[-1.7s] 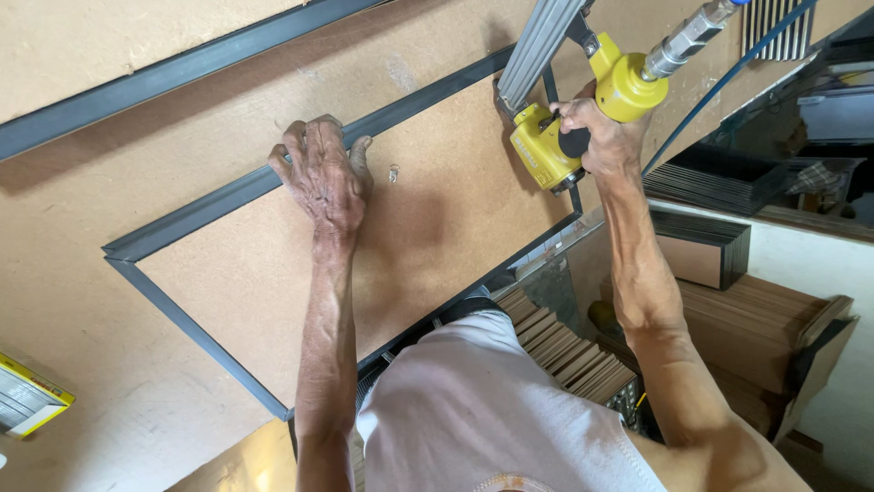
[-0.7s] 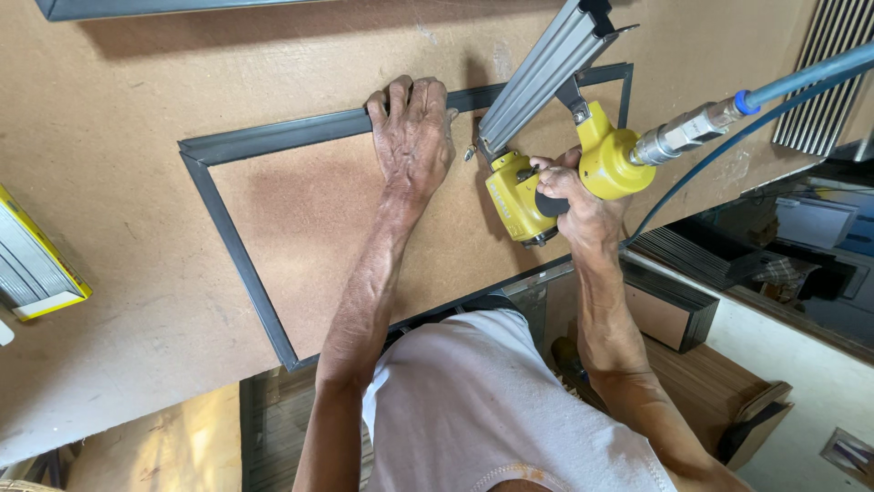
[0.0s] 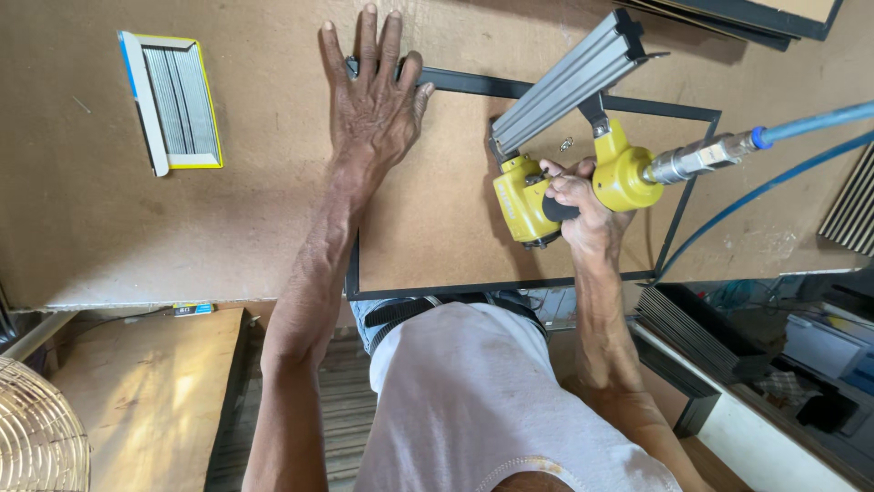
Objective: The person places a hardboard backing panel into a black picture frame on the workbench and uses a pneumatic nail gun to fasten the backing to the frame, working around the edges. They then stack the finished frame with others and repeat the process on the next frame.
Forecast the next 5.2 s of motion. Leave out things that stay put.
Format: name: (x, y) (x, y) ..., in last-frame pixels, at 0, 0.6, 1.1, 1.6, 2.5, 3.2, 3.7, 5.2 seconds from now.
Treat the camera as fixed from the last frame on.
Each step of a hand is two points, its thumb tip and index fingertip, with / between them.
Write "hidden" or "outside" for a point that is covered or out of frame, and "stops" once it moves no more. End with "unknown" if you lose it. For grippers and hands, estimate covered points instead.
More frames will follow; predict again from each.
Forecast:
yellow pneumatic nail gun: (560, 175) (499, 129) (464, 94) (543, 156) (555, 159) (485, 104) (459, 80) (456, 188)
black picture frame with hardboard backing: (519, 191) (498, 186) (500, 182) (515, 184) (513, 190) (494, 169) (484, 165) (486, 170)
left hand: (433, 87)/(406, 59) (377, 116)/(343, 73) (377, 105)/(348, 59) (417, 87)/(410, 50) (458, 83)/(461, 58) (374, 236)/(342, 210) (373, 231)/(348, 208) (374, 223)/(351, 201)
right hand: (566, 185)/(584, 170) (507, 144)/(514, 133) (471, 106)/(471, 94) (547, 160)/(560, 145) (561, 164)/(577, 148) (505, 127)/(510, 120) (474, 94)/(479, 99) (478, 210)/(482, 213)

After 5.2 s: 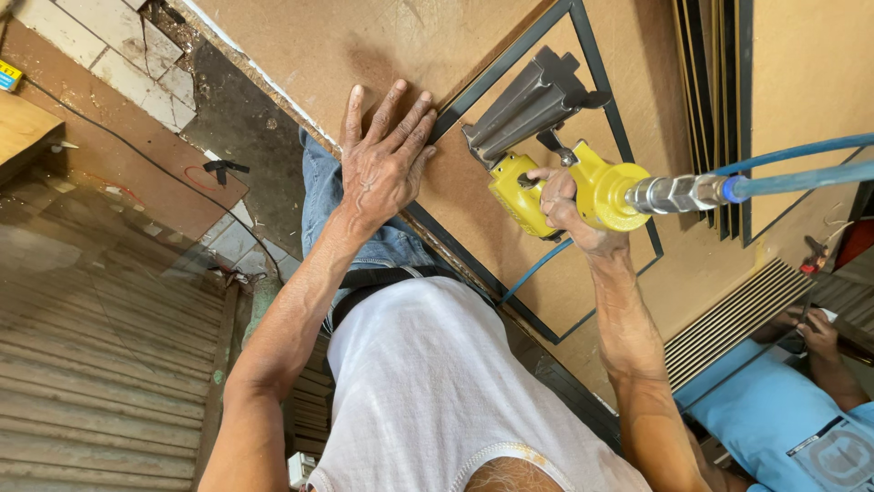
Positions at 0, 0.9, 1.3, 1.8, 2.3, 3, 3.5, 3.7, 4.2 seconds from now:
yellow pneumatic nail gun: (557, 175) (680, 173) (591, 245) (580, 236) (535, 201) (529, 185) (510, 172) (503, 171) (523, 155)
left hand: (433, 149)/(432, 112) (399, 205)/(424, 148) (412, 207)/(438, 171) (406, 162)/(397, 128) (416, 128)/(403, 97) (440, 146)/(341, 107) (437, 143)/(338, 102) (440, 143)/(339, 101) (437, 150)/(358, 106)
right hand: (556, 206)/(564, 210) (670, 187)/(676, 185) (589, 272)/(601, 261) (564, 253)/(581, 248) (535, 223)/(519, 197) (521, 198)/(512, 188) (518, 191)/(515, 188) (515, 191)/(513, 184) (537, 185)/(535, 179)

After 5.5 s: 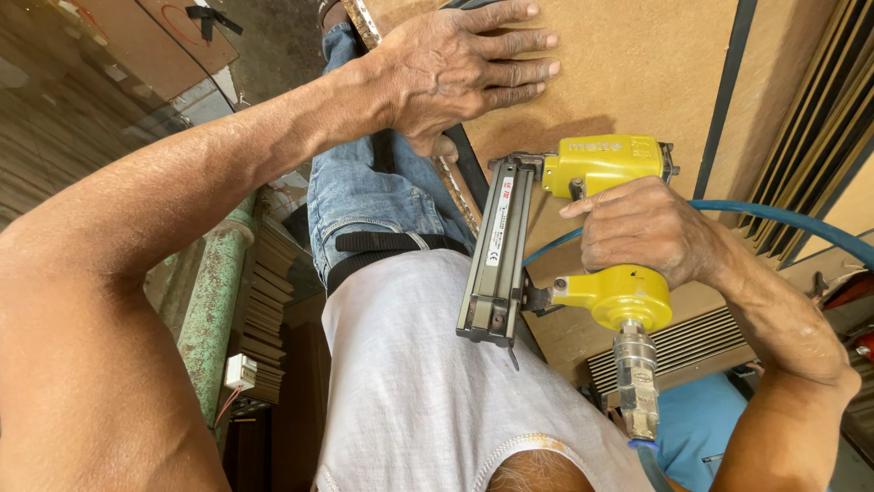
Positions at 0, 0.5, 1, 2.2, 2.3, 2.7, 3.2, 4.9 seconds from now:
yellow pneumatic nail gun: (587, 221) (591, 228) (580, 295) (590, 333) (591, 333) (590, 328) (594, 327) (588, 321)
black picture frame with hardboard backing: (601, 102) (602, 98) (589, 158) (596, 216) (597, 216) (596, 213) (552, 200) (831, 125)
left hand: (441, 151)/(539, 80) (438, 153)/(537, 79) (468, 204)/(547, 158) (474, 243)/(559, 207) (475, 243)/(558, 207) (475, 239)/(555, 205) (452, 210)/(496, 174) outside
right hand: (588, 277)/(594, 264) (592, 285)/(596, 271) (580, 340)/(587, 328) (594, 372)/(596, 361) (596, 371)/(597, 361) (592, 365)/(595, 355) (604, 344)/(616, 346) (731, 300)/(757, 307)

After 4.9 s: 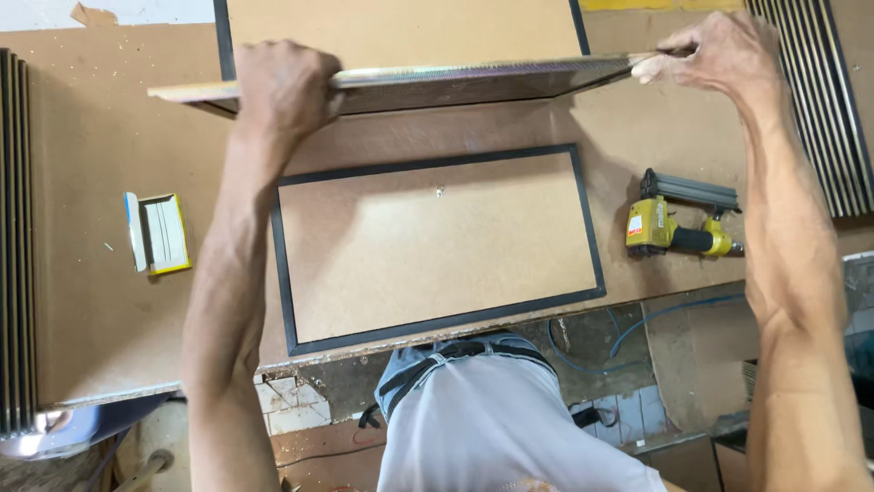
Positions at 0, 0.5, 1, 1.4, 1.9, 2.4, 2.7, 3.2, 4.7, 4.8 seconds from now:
black picture frame with hardboard backing: (417, 85) (415, 66) (431, 66) (422, 208) (428, 231) (433, 217) (438, 254) (398, 45) (306, 58) (306, 58)
left hand: (333, 72)/(317, 69) (406, 28)/(372, 0) (395, 31)/(373, 12) (392, 248)/(395, 241) (336, 267)/(280, 243) (282, 236)/(278, 258) (266, 272)/(273, 291) outside/(202, 31) (456, 223)/(438, 177) (518, 256)/(508, 200)
right hand: (639, 80)/(665, 45) (471, 52)/outside (467, 44)/outside (584, 254)/(561, 226) (595, 245)/(572, 233) (606, 211)/(587, 211) (610, 247)/(604, 232) (571, 50)/(571, 40) (629, 287)/(639, 273) (658, 278)/(664, 272)

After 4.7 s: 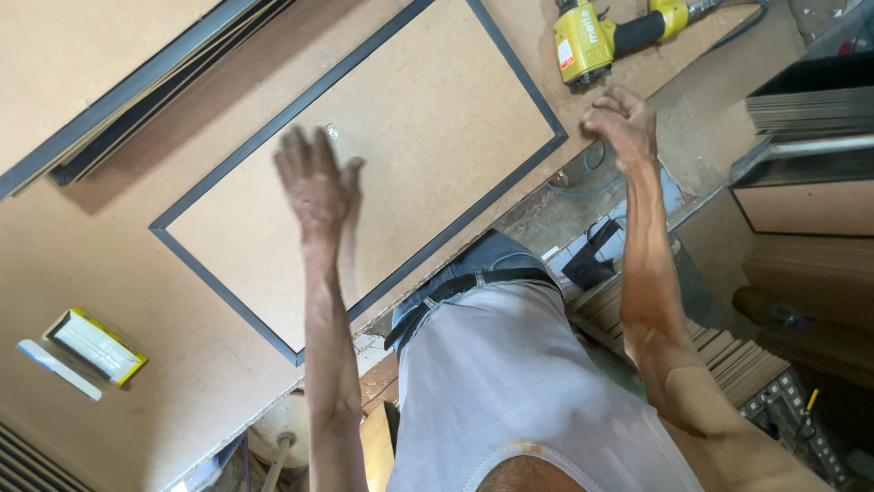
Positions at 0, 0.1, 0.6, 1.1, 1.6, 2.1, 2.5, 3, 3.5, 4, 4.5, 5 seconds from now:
yellow pneumatic nail gun: (612, 27) (612, 27) (607, 28) (643, 90) (553, 137) (483, 124) (477, 127) (483, 134) (485, 136) (421, 44) (424, 47) (427, 50)
black picture frame with hardboard backing: (75, 55) (75, 55) (75, 55) outside outside stops
left hand: (368, 152)/(315, 111) (454, 152)/(409, 92) (519, 173)/(482, 115) outside (492, 223)/(471, 138) (466, 190)/(447, 142) (464, 193)/(436, 141) (468, 197)/(439, 138) (467, 199)/(438, 143) (427, 119)/(388, 60) (425, 112)/(389, 64) (429, 113)/(393, 65)
right hand: (590, 114)/(597, 90) (620, 85)/(624, 74) (652, 3)/(646, 1) (638, 112)/(646, 93) (541, 121)/(541, 113) (457, 131)/(480, 114) (466, 136)/(488, 113) (476, 136)/(484, 125) (486, 136)/(487, 123) (383, 64)/(430, 23) (399, 48)/(417, 23) (398, 56)/(410, 40)

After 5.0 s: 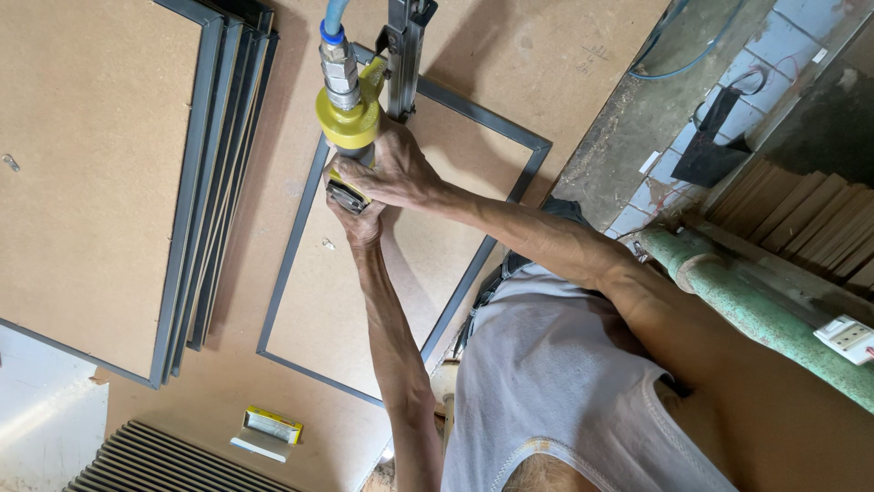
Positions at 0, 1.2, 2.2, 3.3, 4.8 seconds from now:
yellow pneumatic nail gun: (362, 130) (473, 90) (413, 89) (361, 207) (303, 309)
black picture frame with hardboard backing: (393, 239) (401, 255) (400, 264) (397, 268) (352, 293)
left hand: (391, 189)/(347, 149) (331, 218)/(313, 223) (342, 211)/(329, 217) (338, 203)/(325, 207) (361, 338)/(336, 348)
right hand: (333, 168)/(342, 134) (471, 79)/(479, 70) (407, 86)/(399, 64) (362, 208)/(355, 193) (321, 312)/(311, 312)

